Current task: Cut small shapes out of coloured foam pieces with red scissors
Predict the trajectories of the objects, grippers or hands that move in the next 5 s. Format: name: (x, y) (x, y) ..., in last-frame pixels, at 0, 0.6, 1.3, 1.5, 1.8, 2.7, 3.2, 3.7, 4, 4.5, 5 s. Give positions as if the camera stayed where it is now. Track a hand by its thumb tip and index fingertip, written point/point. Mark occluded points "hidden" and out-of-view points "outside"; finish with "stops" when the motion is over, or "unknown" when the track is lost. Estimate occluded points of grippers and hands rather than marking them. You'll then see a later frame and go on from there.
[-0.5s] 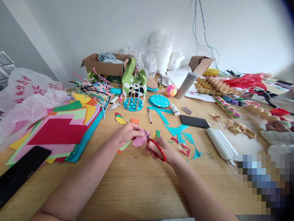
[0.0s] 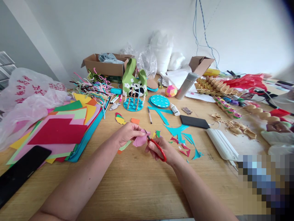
small pink foam piece: (140, 140) (141, 141) (141, 141) (140, 141) (141, 141) (142, 127) (143, 126) (142, 125) (142, 126) stops
left hand: (148, 135)/(144, 136) (148, 135)/(144, 135) (148, 135)/(144, 135) (148, 135)/(144, 135) (148, 134)/(144, 134) (145, 130)/(142, 129) (145, 125)/(145, 127) (150, 129)/(148, 130) stops
right hand: (145, 145)/(147, 153) (144, 145)/(147, 153) (144, 145)/(148, 153) (144, 145)/(148, 153) (144, 145)/(148, 153) (147, 139)/(148, 148) stops

